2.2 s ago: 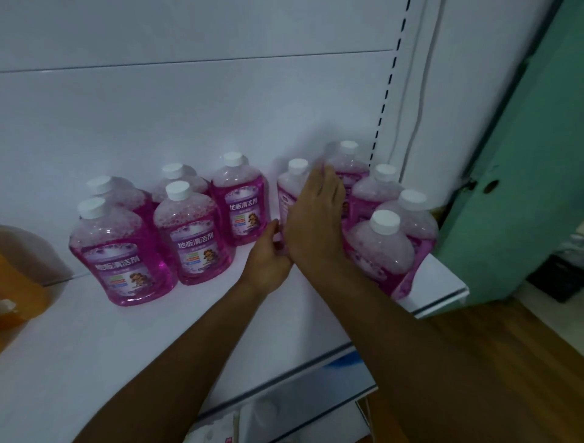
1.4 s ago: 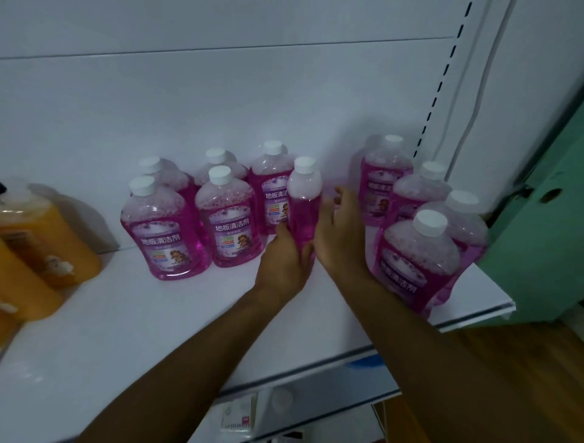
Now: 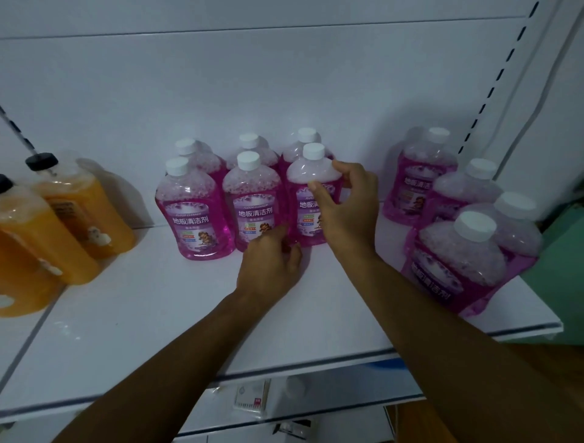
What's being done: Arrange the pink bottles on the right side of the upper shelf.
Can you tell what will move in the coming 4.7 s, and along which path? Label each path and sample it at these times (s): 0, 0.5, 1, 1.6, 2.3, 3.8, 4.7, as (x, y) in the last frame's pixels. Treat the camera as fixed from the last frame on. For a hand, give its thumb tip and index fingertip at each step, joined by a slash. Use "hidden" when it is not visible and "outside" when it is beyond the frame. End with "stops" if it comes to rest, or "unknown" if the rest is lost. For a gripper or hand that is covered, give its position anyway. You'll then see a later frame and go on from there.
pink floor cleaner bottle: (509, 245) (509, 245) (509, 245) (509, 245) (504, 253) (365, 176) (382, 159)
left hand: (295, 243)/(297, 234) (354, 268)/(375, 249) (383, 290)/(401, 272) (326, 380)/(312, 299) (368, 318)/(366, 257) (363, 250)/(357, 231) (407, 208)/(392, 185)
right hand: (312, 180)/(332, 161) (338, 203)/(354, 182) (348, 244)/(378, 212) (409, 373)/(459, 320) (429, 272)/(487, 241) (359, 149)/(354, 128) (433, 149)/(446, 120)

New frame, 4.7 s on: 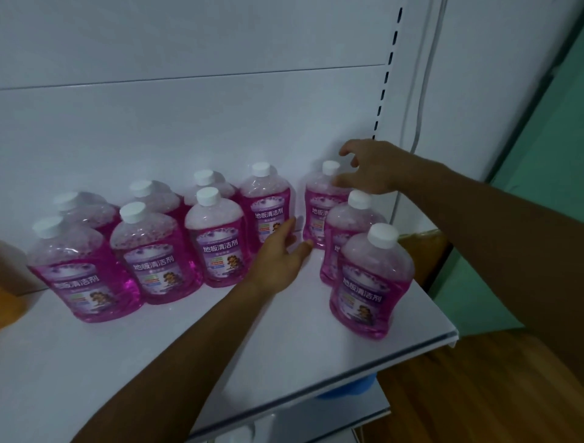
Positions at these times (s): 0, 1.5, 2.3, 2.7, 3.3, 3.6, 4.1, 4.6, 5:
pink floor cleaner bottle: (347, 237) (347, 237) (344, 218) (328, 201) (319, 196) stops
pink floor cleaner bottle: (370, 283) (370, 283) (370, 283) (370, 283) (364, 278) (359, 272) (339, 243) (334, 223) (333, 220)
left hand: (313, 237)/(301, 215) (323, 278)/(317, 250) (324, 262)/(334, 251) (322, 238)/(323, 230) (350, 313)/(356, 274) (354, 310)/(348, 279) (332, 278)/(314, 260) (322, 267)/(324, 245) (321, 268)/(319, 247)
right hand: (328, 180)/(339, 152) (333, 188)/(335, 181) (346, 198)/(337, 186) (325, 183)/(319, 174) (338, 190)/(340, 176) (363, 189)/(349, 210) (351, 233)/(354, 204) (343, 216)/(343, 189) (344, 220)/(342, 188)

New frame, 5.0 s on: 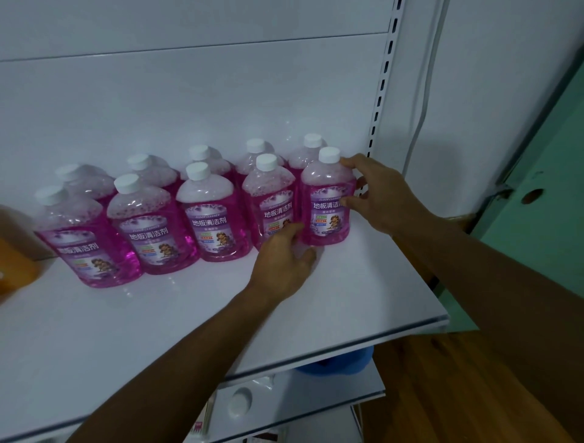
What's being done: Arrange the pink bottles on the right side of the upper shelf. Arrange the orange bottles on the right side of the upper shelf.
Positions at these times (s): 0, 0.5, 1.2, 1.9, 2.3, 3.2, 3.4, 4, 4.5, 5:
pink floor cleaner bottle: (327, 199) (325, 199) (306, 221) hidden hidden hidden hidden hidden hidden hidden
left hand: (313, 248)/(313, 226) (301, 253)/(298, 255) (184, 312)/(187, 282) outside outside outside outside outside outside outside
right hand: (340, 200)/(340, 167) (333, 209)/(343, 157) (152, 257)/(165, 198) outside outside outside outside outside outside outside

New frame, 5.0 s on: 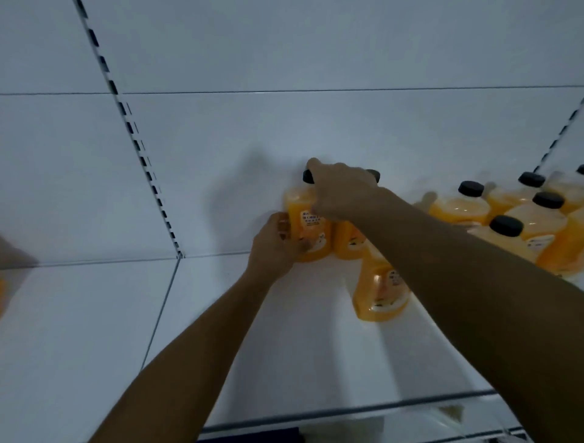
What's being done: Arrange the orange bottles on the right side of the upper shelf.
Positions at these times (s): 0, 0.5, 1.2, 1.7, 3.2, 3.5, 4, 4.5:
orange bottle with black cap: (308, 219) (268, 229) (235, 226) (232, 208) stops
orange bottle with black cap: (381, 283) (381, 283) (381, 283) (381, 283) (245, 263) (235, 251) (227, 252) (227, 252)
orange bottle with black cap: (352, 233) (352, 233) (352, 233) (352, 233) (352, 233) (352, 233) (358, 223) (363, 214)
left hand: (315, 239)/(293, 218) (265, 248)/(255, 231) (230, 247)/(220, 238) (272, 276)/(266, 268) (241, 292)/(229, 275) (227, 282)/(219, 265) (318, 281)/(305, 258) (359, 236)/(347, 218)
right hand: (322, 195)/(313, 173) (262, 215)/(263, 177) (227, 208)/(230, 171) (269, 197)/(284, 165) (245, 259)/(263, 226) (234, 247)/(250, 218) (357, 213)/(382, 193) (360, 213)/(383, 187)

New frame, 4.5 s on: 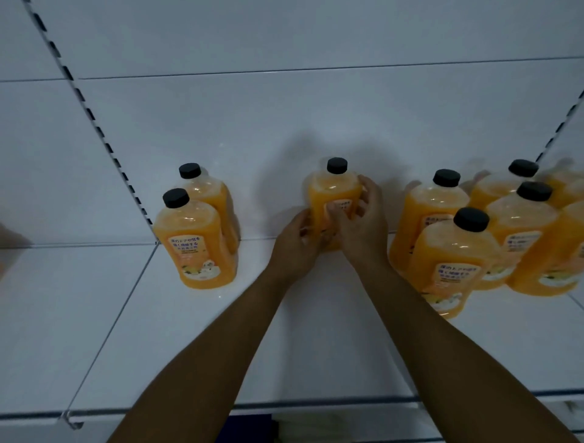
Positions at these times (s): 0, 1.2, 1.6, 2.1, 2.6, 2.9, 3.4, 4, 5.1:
orange bottle with black cap: (334, 205) (259, 186) stops
orange bottle with black cap: (452, 265) (452, 265) (452, 265) (444, 269) (409, 263) (317, 243) (257, 229) stops
orange bottle with black cap: (429, 215) (429, 215) (429, 215) (429, 215) (429, 215) (429, 215) (429, 215) (429, 215) (392, 237)
left hand: (331, 227)/(322, 209) (285, 274)/(269, 238) (343, 294)/(334, 256) (423, 304)/(406, 269) (379, 283)/(373, 265) (294, 266)/(293, 249) (254, 254)/(246, 229) (327, 279)/(312, 253) (380, 267)/(372, 247)
right hand: (331, 203)/(357, 175) (280, 210)/(300, 187) (343, 270)/(357, 245) (493, 274)/(519, 260) (433, 243)/(442, 213) (329, 215)/(338, 196) (266, 208)/(274, 189) (353, 219)/(357, 209) (408, 220)/(423, 190)

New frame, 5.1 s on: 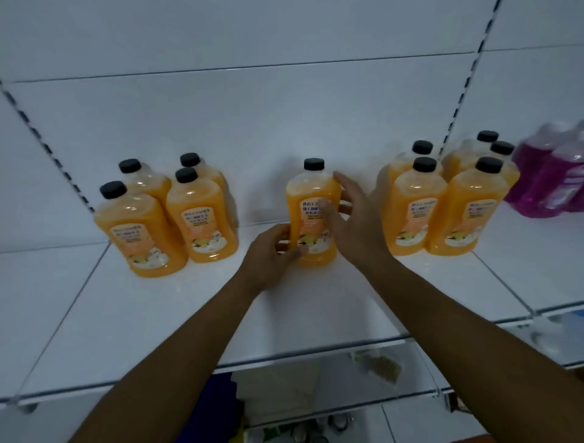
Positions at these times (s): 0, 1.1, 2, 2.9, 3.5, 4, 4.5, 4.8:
orange bottle with black cap: (314, 214) (244, 191) (244, 183) stops
orange bottle with black cap: (413, 208) (413, 208) (413, 208) (413, 208) (403, 211) (327, 221) (250, 212) (246, 209)
left hand: (307, 242)/(303, 226) (265, 227)/(242, 199) (281, 241)/(255, 209) (322, 242)/(305, 215) (395, 232)/(386, 214) (314, 245)/(315, 223) (247, 240)/(243, 215) (244, 247)/(240, 220)
right hand: (321, 196)/(335, 170) (255, 182)/(263, 160) (292, 227)/(301, 201) (329, 203)/(336, 181) (433, 212)/(451, 189) (335, 203)/(344, 173) (256, 197)/(261, 173) (252, 196)/(258, 172)

